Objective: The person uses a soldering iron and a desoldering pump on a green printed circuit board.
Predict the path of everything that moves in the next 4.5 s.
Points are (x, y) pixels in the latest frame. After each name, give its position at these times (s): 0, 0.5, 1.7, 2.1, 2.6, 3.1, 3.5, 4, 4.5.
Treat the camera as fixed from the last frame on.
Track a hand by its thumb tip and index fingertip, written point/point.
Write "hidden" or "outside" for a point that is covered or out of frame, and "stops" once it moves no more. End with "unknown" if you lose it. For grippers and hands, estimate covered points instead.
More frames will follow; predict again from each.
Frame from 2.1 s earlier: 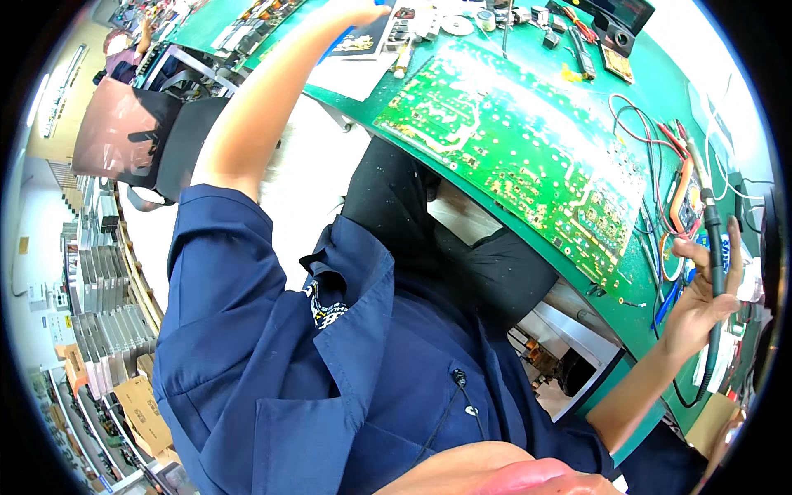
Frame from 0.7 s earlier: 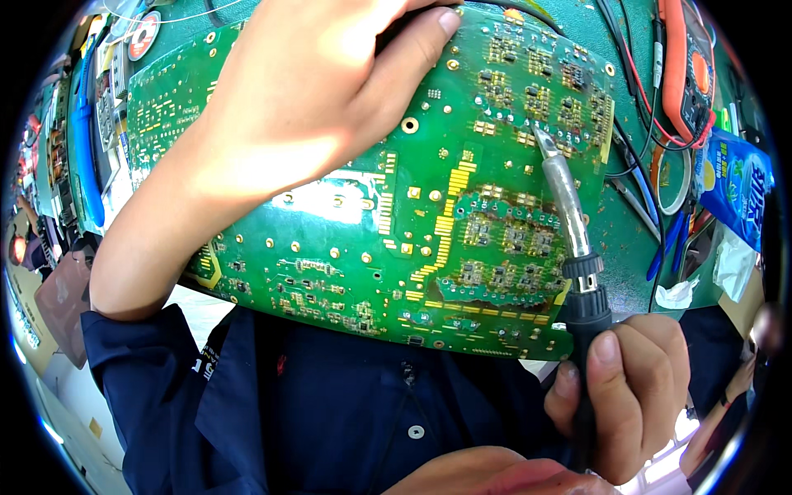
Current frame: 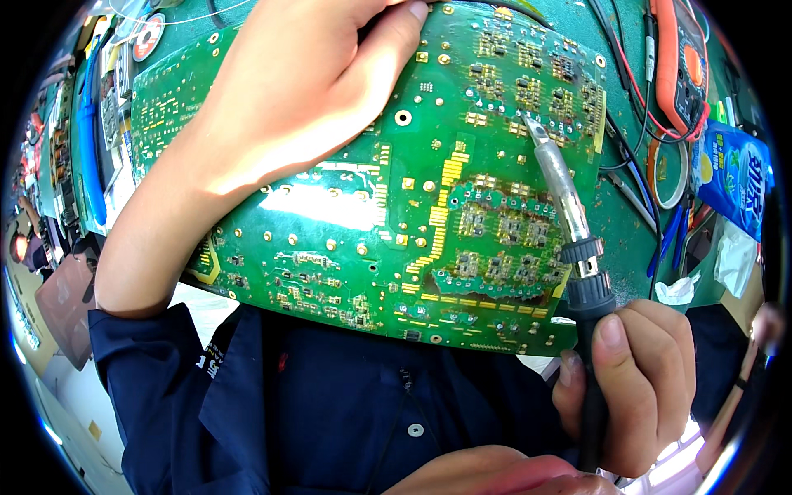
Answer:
soldering iron: (587, 267) (587, 274) (617, 263) (616, 264) (594, 272) (558, 279) (541, 275) (545, 273) (579, 280)
left hand: (403, 8)/(417, 1) (414, 5)/outside (397, 8)/outside (394, 13)/outside (388, 15)/outside (387, 13)/(417, 1) (399, 11)/(428, 1) (410, 7)/outside (384, 10)/outside
right hand: (573, 352)/(609, 309) (576, 348)/(599, 318) (610, 340)/(653, 303) (615, 334)/(648, 300) (592, 349)/(619, 307) (538, 358)/(573, 323) (514, 355)/(551, 319) (523, 355)/(551, 318) (566, 359)/(587, 324)

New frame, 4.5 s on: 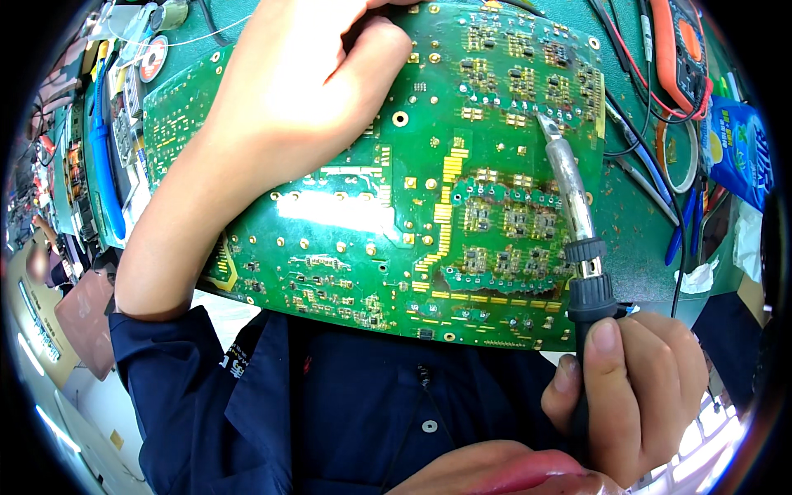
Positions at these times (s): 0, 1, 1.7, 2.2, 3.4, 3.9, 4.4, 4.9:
soldering iron: (589, 267) (592, 265) (637, 252) (642, 241) (641, 242) (621, 249) (627, 242) (653, 227)
left hand: (373, 18)/(398, 2) (379, 17)/(419, 3) (382, 14)/outside (369, 19)/(397, 5) (370, 20)/(401, 8) (380, 22)/(420, 3) (365, 28)/(393, 9) (383, 19)/(411, 3)
right hand: (582, 349)/(599, 311) (585, 337)/(598, 308) (644, 344)/(676, 293) (647, 342)/(679, 281) (650, 350)/(683, 272) (635, 339)/(652, 288) (638, 331)/(667, 269) (664, 329)/(691, 255)

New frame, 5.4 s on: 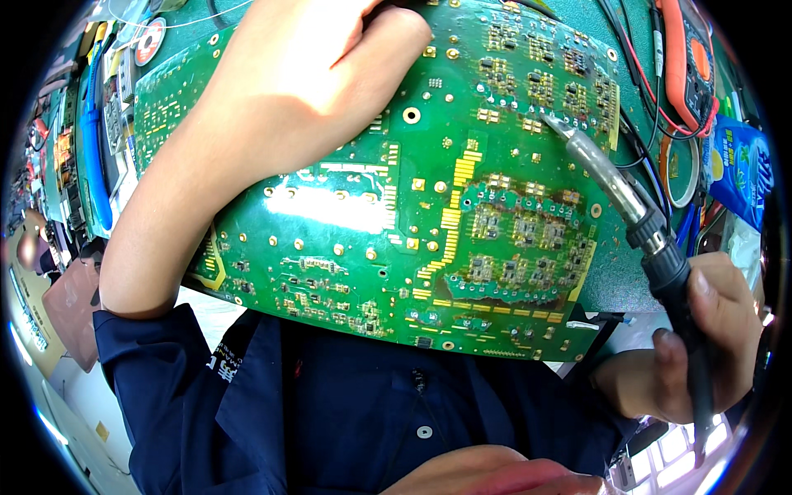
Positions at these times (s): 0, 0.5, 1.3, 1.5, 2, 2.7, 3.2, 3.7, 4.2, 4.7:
soldering iron: (656, 245) (643, 263) (649, 248) (661, 236) (648, 255) (653, 252) (638, 260) (632, 262) (627, 261) (628, 271)
right hand: (660, 342)/(690, 279) (646, 358)/(679, 300) (650, 340)/(686, 276) (672, 331)/(698, 264) (655, 342)/(692, 282) (656, 344)/(697, 286) (639, 348)/(674, 299) (632, 346)/(665, 302) (630, 343)/(663, 298) (620, 352)/(651, 311)

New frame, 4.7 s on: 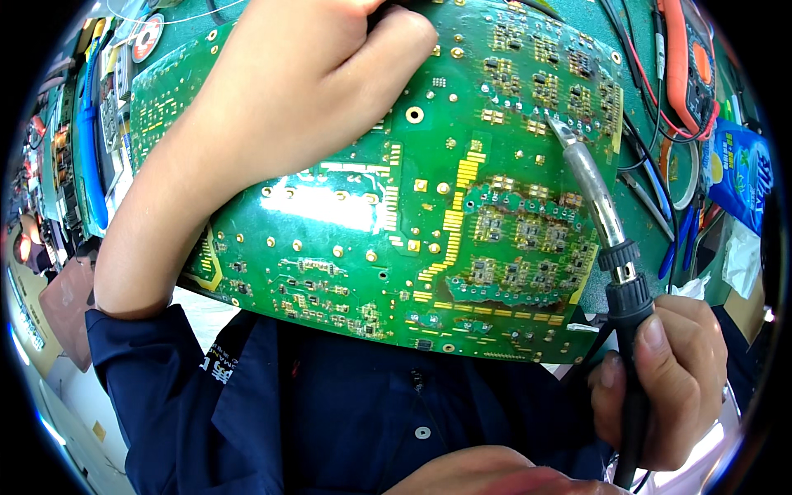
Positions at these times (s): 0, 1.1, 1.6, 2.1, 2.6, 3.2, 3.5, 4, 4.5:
soldering iron: (624, 272) (621, 261) (640, 260) (642, 258) (640, 254) (640, 249) (639, 247) (638, 243) (643, 242)
left hand: (403, 7)/outside (402, 14)/outside (406, 12)/outside (384, 11)/outside (388, 15)/outside (383, 16)/outside stops
right hand: (617, 352)/(647, 313) (623, 342)/(653, 301) (640, 352)/(675, 311) (603, 449)/(614, 383) (599, 383)/(617, 353) (597, 371)/(620, 350) (602, 382)/(622, 352) (594, 366)/(627, 346) (612, 385)/(635, 343)

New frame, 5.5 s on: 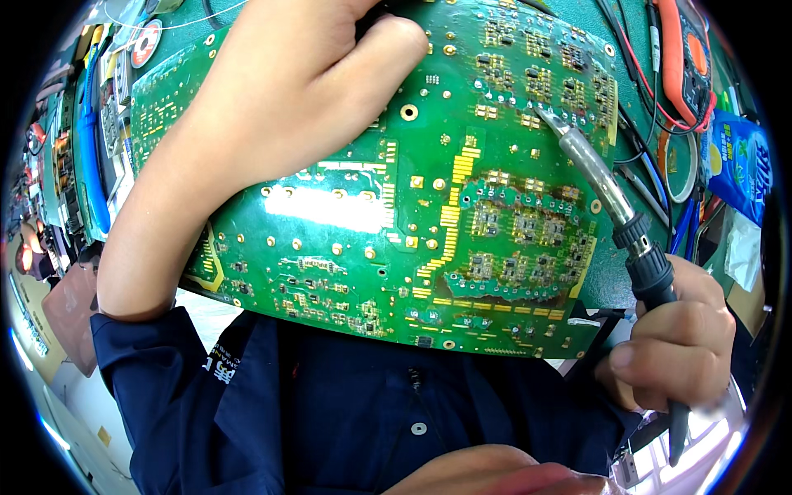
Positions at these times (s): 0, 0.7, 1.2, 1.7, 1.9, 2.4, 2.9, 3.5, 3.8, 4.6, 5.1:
soldering iron: (640, 247) (644, 256) (643, 253) (628, 258) (641, 249) (651, 243) (639, 247) (647, 248) (637, 258) (631, 270) (607, 266)
left hand: (369, 16)/outside (391, 16)/outside (389, 19)/outside (396, 17)/outside (384, 16)/outside (396, 18)/outside (388, 14)/outside (394, 16)/outside (386, 16)/outside (391, 12)/outside (399, 16)/outside
right hand: (599, 377)/(622, 360) (610, 387)/(615, 365) (622, 408)/(619, 362) (576, 362)/(594, 363) (591, 371)/(620, 356) (619, 401)/(639, 344) (598, 379)/(610, 363) (617, 401)/(622, 364) (582, 377)/(596, 370) (571, 381)/(572, 367) (553, 368)/(540, 340)

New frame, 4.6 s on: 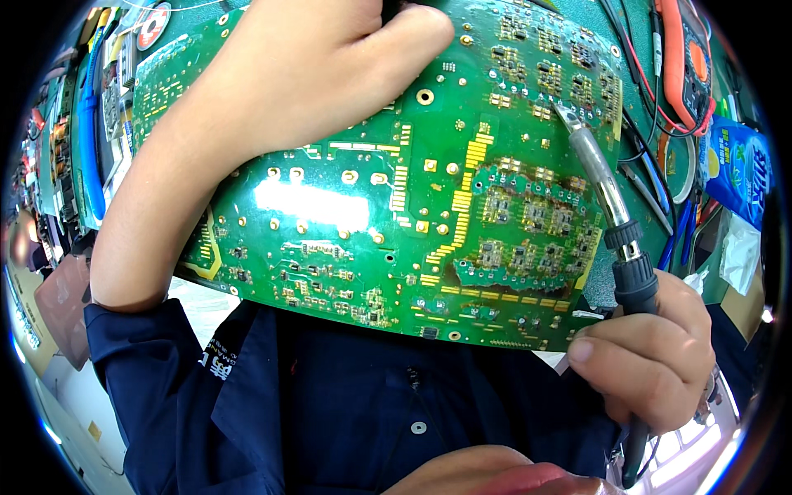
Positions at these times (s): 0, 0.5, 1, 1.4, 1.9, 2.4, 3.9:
soldering iron: (629, 252) (605, 250) (609, 246) (731, 241) (717, 202) (672, 219) (664, 216)
large green circuit board: (402, 158) (399, 158) (395, 161) (401, 162) (396, 161) (398, 163) (280, 281)
left hand: (399, 7)/outside (409, 10)/outside (405, 13)/outside (412, 15)/outside (412, 8)/outside (401, 15)/outside outside
right hand: (576, 363)/(577, 348) (555, 352)/(545, 321) (560, 369)/(556, 338) unknown

